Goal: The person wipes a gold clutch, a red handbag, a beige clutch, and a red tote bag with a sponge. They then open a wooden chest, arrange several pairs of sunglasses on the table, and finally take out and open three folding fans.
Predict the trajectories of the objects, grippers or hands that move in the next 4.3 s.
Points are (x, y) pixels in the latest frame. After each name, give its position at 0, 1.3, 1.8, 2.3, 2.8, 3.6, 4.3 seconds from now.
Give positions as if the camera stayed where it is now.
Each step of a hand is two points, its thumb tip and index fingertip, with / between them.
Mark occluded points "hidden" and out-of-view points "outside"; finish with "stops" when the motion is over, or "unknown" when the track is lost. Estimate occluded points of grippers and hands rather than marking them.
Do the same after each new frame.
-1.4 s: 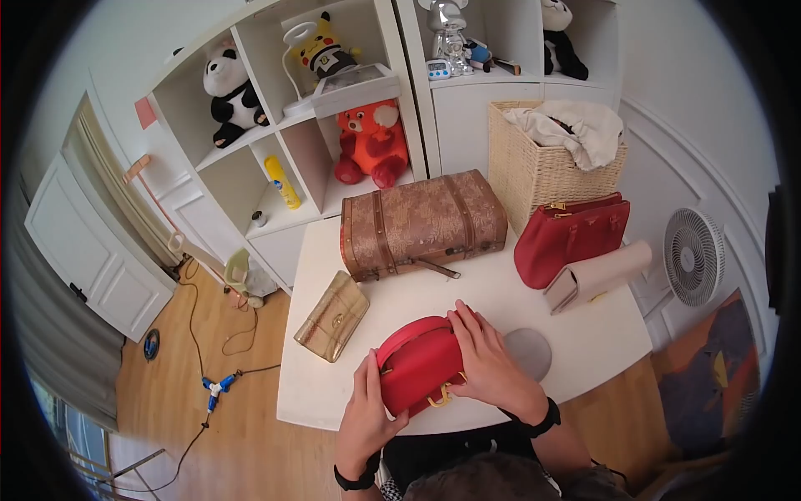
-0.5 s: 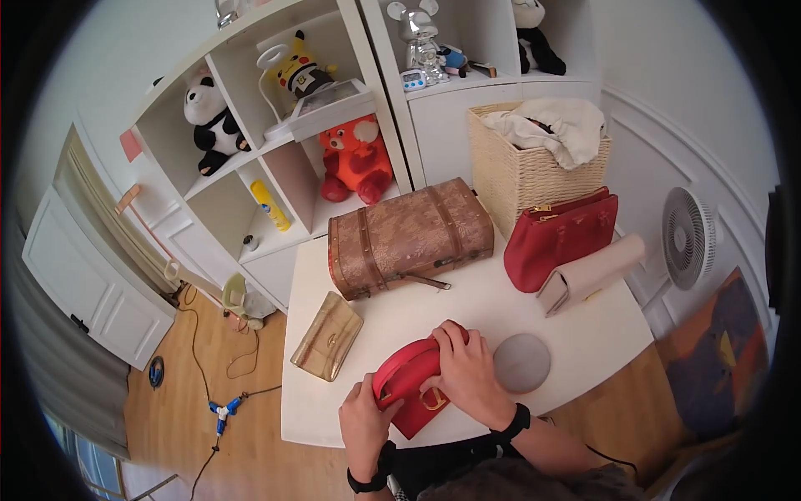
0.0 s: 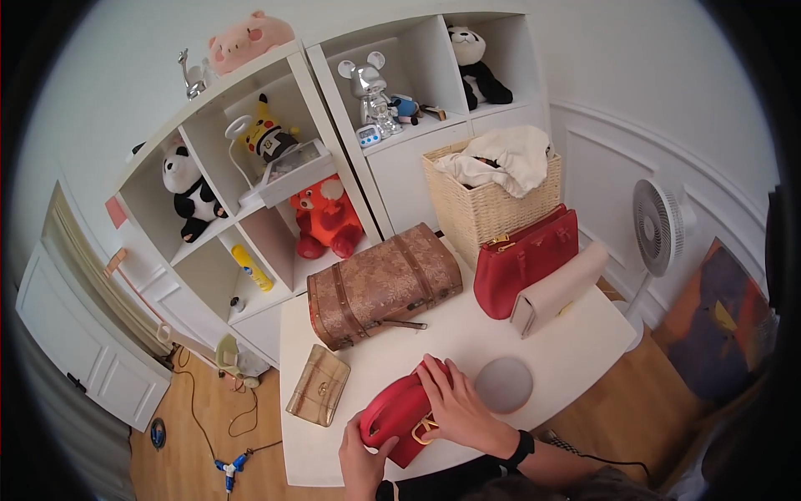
bright red top-handle handbag: (403, 416) (407, 424) (406, 423) (406, 422) (400, 421) (408, 392) (415, 324)
gold clutch: (318, 386) (318, 386) (315, 386) (335, 394) (371, 394) (335, 406) (344, 375)
left hand: (394, 437)/(366, 415) (340, 430)/(315, 410) (301, 406)/(289, 392) (313, 415)/(307, 402) (354, 420)/(351, 402) (311, 424)/(306, 409) (309, 384)/(308, 368)
right hand: (427, 435)/(424, 369) (435, 412)/(419, 373) (435, 411)/(420, 373) (435, 412)/(420, 372) (431, 412)/(416, 370) (444, 379)/(434, 355) (431, 299)/(424, 276)

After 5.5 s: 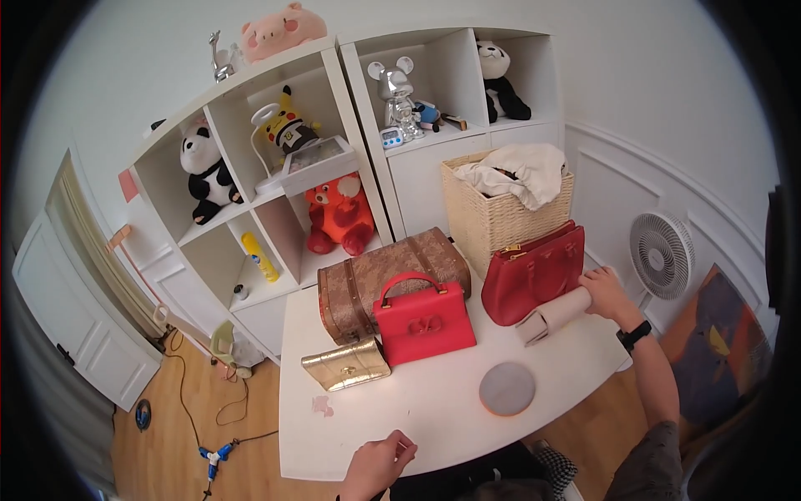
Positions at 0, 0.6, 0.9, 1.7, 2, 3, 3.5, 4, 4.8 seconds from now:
beige clutch with gold clasp: (563, 311) (519, 399) (429, 459) (416, 433) (432, 423) (434, 414) (452, 403) (434, 413) (452, 396)
round gray and orange sponge: (507, 388) (507, 388) (507, 388) (507, 372) (454, 392) (464, 385) (417, 417) (449, 390) (424, 413)
left hand: (413, 446)/(406, 448) (452, 470)/(418, 431) outside/(387, 475) (402, 465)/(380, 462) (427, 458)/(408, 459) (426, 452)/(373, 422) (429, 456)/(388, 415) stops
right hand: (588, 310)/(581, 287) (563, 392)/(551, 369) (452, 461)/(431, 424) (525, 393)/(521, 367) (482, 405)/(467, 382) (482, 395)/(473, 371) (438, 429)/(429, 405) (460, 406)/(456, 375) (447, 423)/(429, 403)

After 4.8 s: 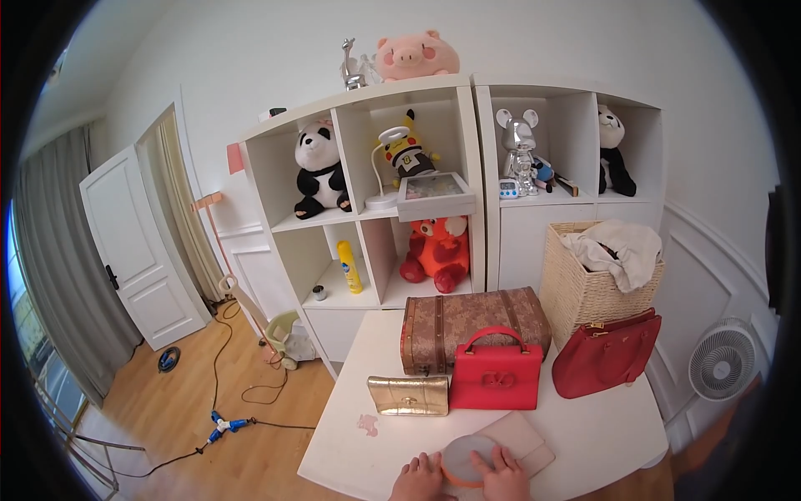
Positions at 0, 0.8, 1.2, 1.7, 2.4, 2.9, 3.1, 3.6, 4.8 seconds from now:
beige clutch with gold clasp: (498, 451) (492, 454) (477, 464) (492, 456) (488, 461) (494, 463) (495, 464) (492, 465) (479, 473)
round gray and orange sponge: (471, 460) (478, 461) (505, 452) (465, 464) (579, 436) (580, 433) (575, 430) (543, 444) (540, 416)
left hand: (452, 500)/(432, 454) (451, 500)/(435, 453) outside/(433, 452) outside/(433, 456) (462, 498)/(446, 455) outside/(453, 461) outside/(454, 457) (434, 493)/(455, 470) (428, 484)/(436, 470)
right hand: (485, 474)/(477, 452) (491, 477)/(485, 453) (524, 461)/(513, 442) (479, 486)/(467, 464) (588, 451)/(589, 432) (580, 458)/(588, 433) (581, 456)/(583, 434) (550, 475)/(546, 450) (552, 445)/(553, 421)

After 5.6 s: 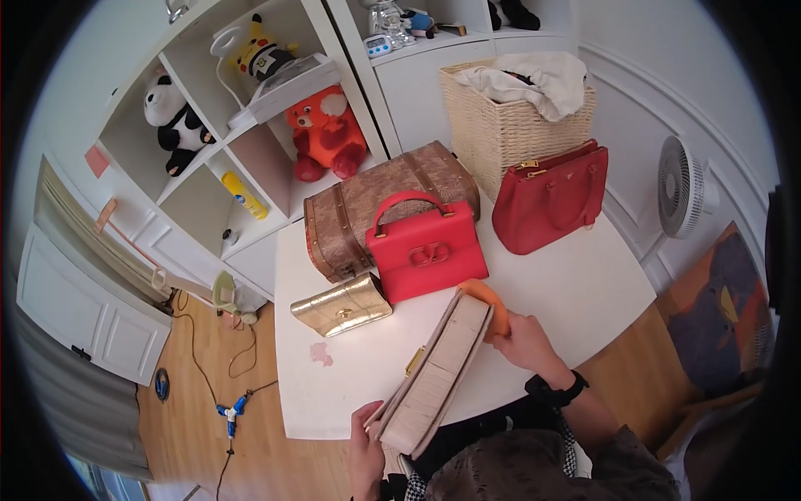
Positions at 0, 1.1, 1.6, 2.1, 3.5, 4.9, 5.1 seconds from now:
beige clutch with gold clasp: (434, 373) (434, 388) (436, 378) (444, 366) (442, 397) (439, 356) (453, 395)
round gray and orange sponge: (486, 308) (499, 329) (515, 333) (527, 314) (529, 353) (397, 401) (406, 349)
left hand: (380, 420)/(378, 405) (358, 425)/(368, 405) (388, 413)/(353, 382) (413, 405)/(359, 361) (384, 407)/(358, 395) (435, 446)/(414, 431) (433, 444)/(406, 441)
right hand: (495, 334)/(496, 319) (504, 362)/(505, 343) (527, 365)/(522, 344) (533, 349)/(528, 328) (552, 372)/(549, 341) (452, 407)/(393, 409) (456, 350)/(401, 343)

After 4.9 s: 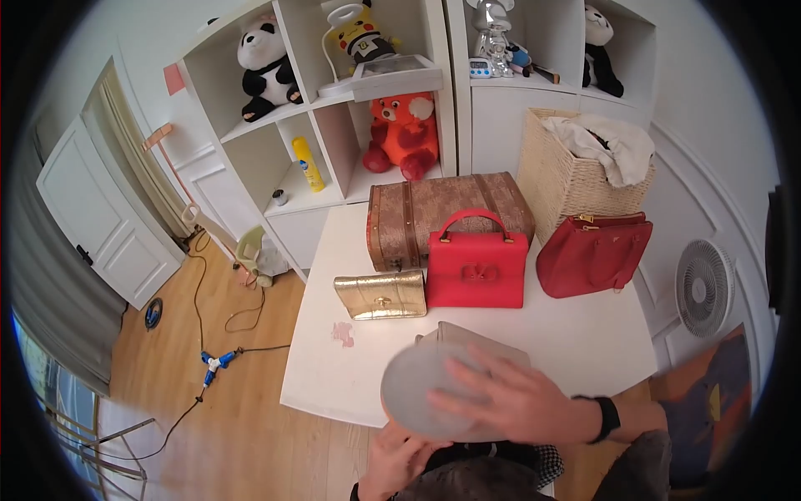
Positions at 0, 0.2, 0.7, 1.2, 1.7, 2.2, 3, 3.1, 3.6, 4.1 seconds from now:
beige clutch with gold clasp: (473, 361) (475, 399) (463, 392) (465, 383) (460, 371) (464, 381) (453, 386) (451, 385) (453, 383) (446, 381)
round gray and orange sponge: (433, 390) (446, 347) (548, 353) (552, 357) stops
left hand: (442, 445)/(431, 424) (441, 442)/(419, 432) (418, 441)/(395, 417) (423, 426)/(392, 429) (434, 426)/(408, 376) (442, 450)/(412, 403) (438, 436)/(421, 405) (445, 434)/(427, 404) (445, 435)/(441, 407) (390, 435)/(381, 419)
right hand: (483, 405)/(437, 393) (492, 358)/(450, 337) (572, 371)/(557, 348) (547, 398)/(554, 370) (458, 411)/(482, 384) (473, 414)/(488, 387) (472, 403)/(480, 378) (473, 405)/(479, 378) (476, 397)/(481, 370) (491, 391)/(497, 366)

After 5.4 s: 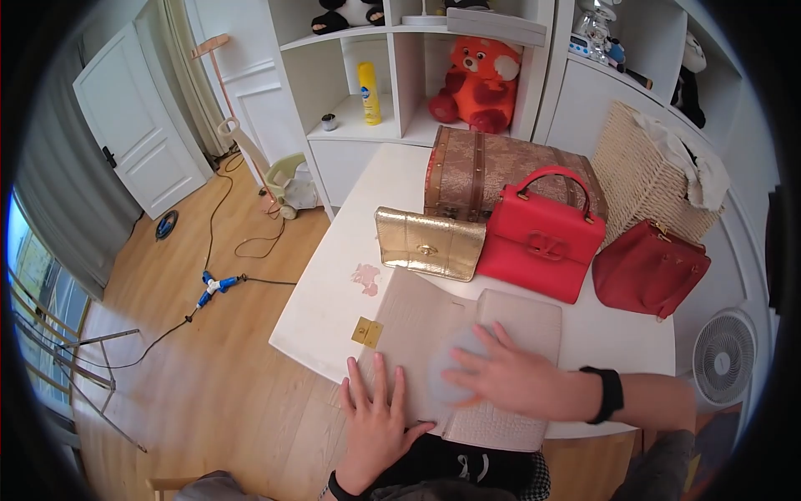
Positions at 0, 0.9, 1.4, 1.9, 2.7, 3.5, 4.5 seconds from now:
beige clutch with gold clasp: (459, 359) (458, 352) (462, 365) (461, 369) (462, 344) (477, 343) (458, 351)
round gray and orange sponge: (463, 367) (400, 403) (446, 310) (428, 291) (422, 404) (355, 350) (434, 388)
left hand: (434, 425)/(398, 371) (361, 407)/(344, 375) (375, 402)/(367, 377) (372, 365)/(355, 346) (374, 408)/(355, 343) (374, 410)/(375, 354) (374, 402)/(361, 356)
right hand: (478, 392)/(450, 374) (428, 423)/(391, 397) (480, 332)/(471, 305) (462, 331)/(455, 310) (456, 409)/(428, 398) (395, 368)/(387, 333) (468, 388)/(452, 360)

